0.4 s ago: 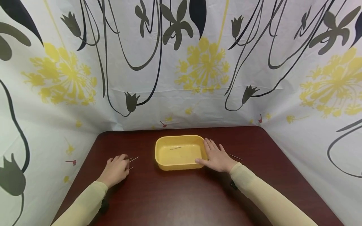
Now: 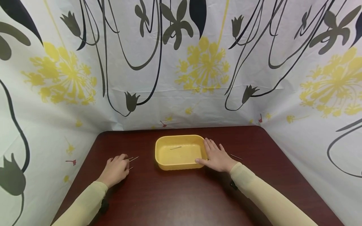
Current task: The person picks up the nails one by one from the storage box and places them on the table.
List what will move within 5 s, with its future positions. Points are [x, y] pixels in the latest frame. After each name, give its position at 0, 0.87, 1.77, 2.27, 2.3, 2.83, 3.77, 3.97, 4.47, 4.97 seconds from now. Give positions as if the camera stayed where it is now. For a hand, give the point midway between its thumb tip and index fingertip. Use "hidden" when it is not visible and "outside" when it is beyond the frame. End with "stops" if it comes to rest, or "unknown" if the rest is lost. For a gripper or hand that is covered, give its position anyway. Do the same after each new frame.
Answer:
left hand: [131, 171] [136, 162] [157, 142] [164, 137] [164, 137] [170, 136] [179, 136] [181, 137] [181, 142] [178, 145]

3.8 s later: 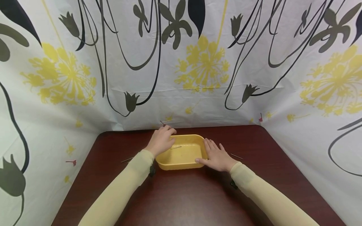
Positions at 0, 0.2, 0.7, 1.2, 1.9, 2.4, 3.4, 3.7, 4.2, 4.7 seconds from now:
left hand: [179, 136] [181, 137] [181, 142] [178, 145] [177, 149] [176, 149] [177, 149] [176, 148] [175, 147] [173, 146]

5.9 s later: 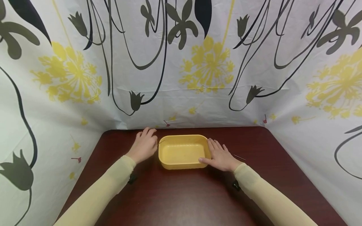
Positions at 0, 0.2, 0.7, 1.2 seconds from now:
thin metal nail: [160, 143] [153, 142] [145, 151] [143, 159]
left hand: [158, 145] [152, 145] [143, 154] [143, 162]

